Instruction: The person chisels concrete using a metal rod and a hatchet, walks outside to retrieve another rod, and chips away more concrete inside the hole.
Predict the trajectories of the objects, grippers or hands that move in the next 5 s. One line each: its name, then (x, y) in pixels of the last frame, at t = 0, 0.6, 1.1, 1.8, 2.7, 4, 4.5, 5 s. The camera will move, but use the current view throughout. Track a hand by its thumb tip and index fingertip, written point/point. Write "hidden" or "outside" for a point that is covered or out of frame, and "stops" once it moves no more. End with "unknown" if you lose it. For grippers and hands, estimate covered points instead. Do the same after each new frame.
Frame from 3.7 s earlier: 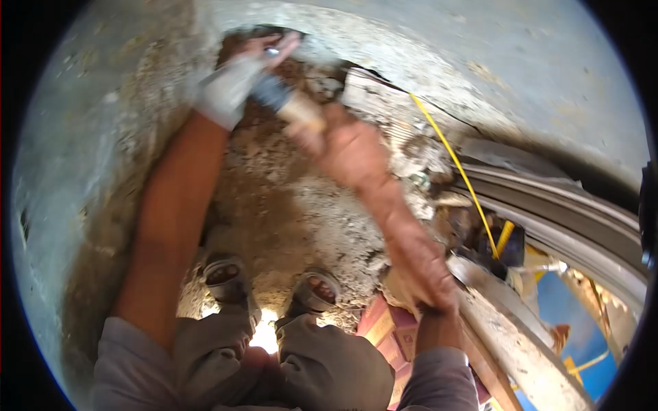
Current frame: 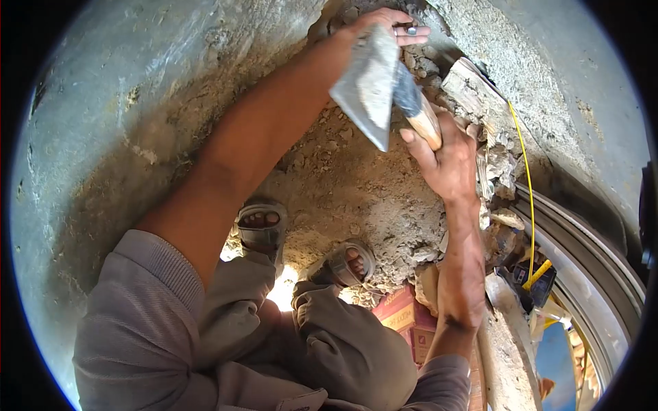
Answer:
hatchet with taped wooden handle: (403, 92) (461, 108) (381, 70) (388, 34) (377, 33) (400, 25) (338, 78) (357, 29)
short metal chisel rod: (411, 31) (407, 16) (375, 0) outside outside hidden outside outside
left hand: (408, 16)/(417, 21) (400, 3)/(406, 5) outside outside outside outside outside outside
right hand: (401, 133)/(431, 125) (443, 143)/(449, 136) (397, 112)/(427, 94) (407, 78)/(430, 85) (397, 85)/(423, 81) (410, 69)/(428, 73) (390, 97)/(410, 72) (395, 80)/(411, 87)

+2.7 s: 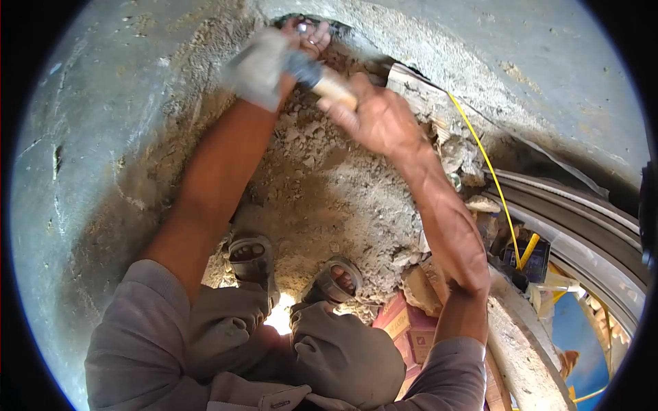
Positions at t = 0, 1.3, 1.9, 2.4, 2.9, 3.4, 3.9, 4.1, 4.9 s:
hatchet with taped wooden handle: (301, 69) (323, 54) (275, 117) (279, 72) (311, 83) (271, 76) (289, 111) (262, 106) (269, 138)
left hand: (294, 18)/(305, 22) (298, 19)/(302, 29) (300, 15)/(303, 31) (299, 23)/(301, 34) (298, 15)/(299, 31) (313, 23)/(306, 33) (314, 20)/(312, 32) (303, 25)/(301, 38) (306, 16)/(305, 31)
right hand: (325, 109)/(353, 99) (337, 92)/(361, 89) (320, 122)/(339, 94) (318, 107)/(341, 107) (326, 112)/(338, 88) (317, 108)/(337, 101) (322, 123)/(334, 101) (313, 130)/(331, 116) (320, 121)/(340, 105)

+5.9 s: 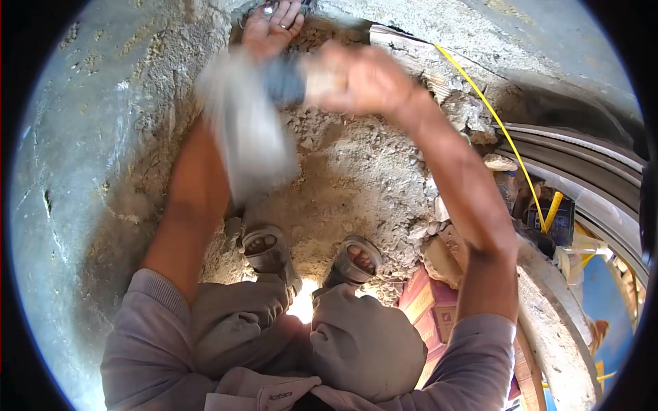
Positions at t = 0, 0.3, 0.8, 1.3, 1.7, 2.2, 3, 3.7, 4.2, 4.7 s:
hatchet with taped wooden handle: (280, 82) (274, 68) (228, 93) (283, 75) (254, 118) (290, 32) (235, 133) (275, 93) (292, 56) (285, 85)
short metal chisel rod: (268, 10) (268, 9) (271, 10) (271, 13) (275, 15) hidden hidden hidden hidden (289, 14)
left hand: outside/(274, 13) (268, 2)/(272, 12) (268, 3)/(278, 6) (271, 5)/(283, 8) (272, 5)/(279, 8) (271, 0)/(279, 9) (275, 1)/(288, 0) outside/(286, 5) (281, 7)/(285, 12) outside/(275, 10)
right hand: (308, 107)/(314, 70) (304, 95)/(318, 68) (293, 104)/(316, 66) (317, 91)/(333, 67) (315, 104)/(331, 70) (319, 68)/(347, 72) (307, 129)/(312, 87) (319, 100)/(333, 67) (326, 85)/(353, 78) (316, 128)/(349, 118)

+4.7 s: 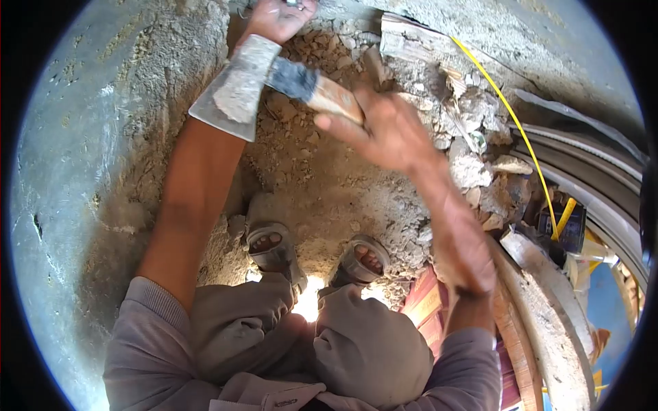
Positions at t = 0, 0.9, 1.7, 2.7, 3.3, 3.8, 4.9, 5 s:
hatchet with taped wooden handle: (289, 79) (433, 82) (422, 91) (396, 55) (310, 53) (312, 82) (298, 22) (283, 25)
short metal chisel rod: (292, 2) (287, 19) (308, 11) outside outside outside hidden hidden
left hand: outside outside outside outside outside outside stops
right hand: (323, 127)/(359, 114) (410, 136)/(394, 157) (398, 139)/(397, 120) (384, 97)/(385, 78) (313, 81)/(335, 49) (305, 93)/(336, 56) (314, 66)/(331, 34) (313, 56)/(344, 35)

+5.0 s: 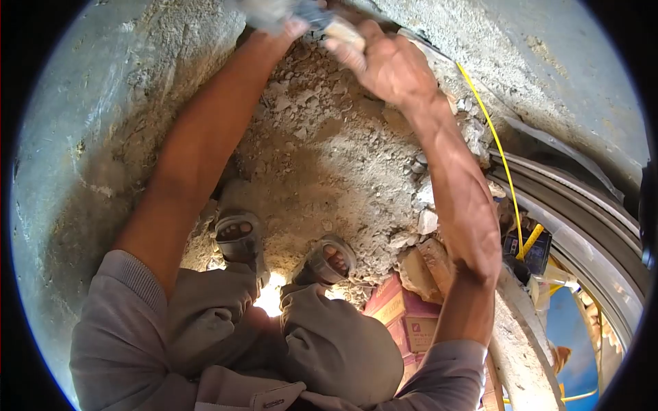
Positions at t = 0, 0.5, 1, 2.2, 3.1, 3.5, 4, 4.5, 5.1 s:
hatchet with taped wooden handle: (311, 15) (321, 31) (315, 31) (349, 86) (353, 66) (288, 47) (290, 51) (304, 94) (318, 50)
short metal chisel rod: hidden hidden hidden (327, 1) outside outside (315, 6) hidden hidden
right hand: (332, 52)/(362, 40) (337, 63)/(366, 48) (311, 79)/(344, 68) (338, 123)/(355, 120) (350, 94)/(364, 87) (323, 78)/(353, 55) (314, 97)/(347, 70) (302, 138)/(321, 119) (335, 81)/(359, 69)

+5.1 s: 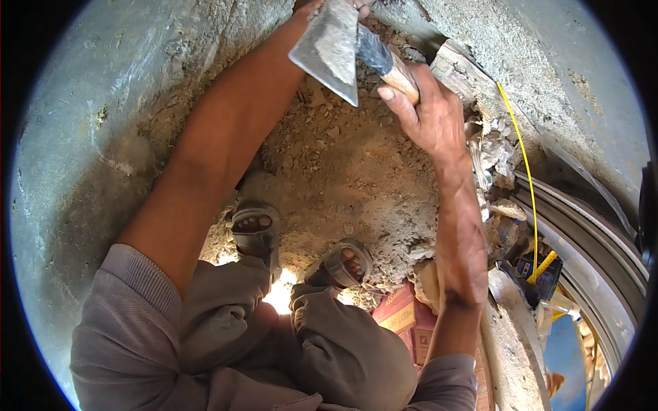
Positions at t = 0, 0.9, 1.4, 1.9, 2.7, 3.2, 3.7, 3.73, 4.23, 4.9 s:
hatchet with taped wooden handle: (370, 50) (381, 56) (419, 90) (404, 70) (376, 36) (389, 57) (370, 41) (361, 41) (399, 79) (399, 88)
left hand: outside outside outside/(375, 0) outside outside outside outside outside outside outside
right hand: (386, 86)/(407, 77) (379, 97)/(387, 100) (407, 130)/(404, 131) (385, 91)/(371, 92) (366, 76)/(357, 76) (360, 80)/(342, 84) (352, 72)/(341, 72) (350, 70)/(340, 74) (349, 86)/(335, 90) (347, 85)/(330, 86)

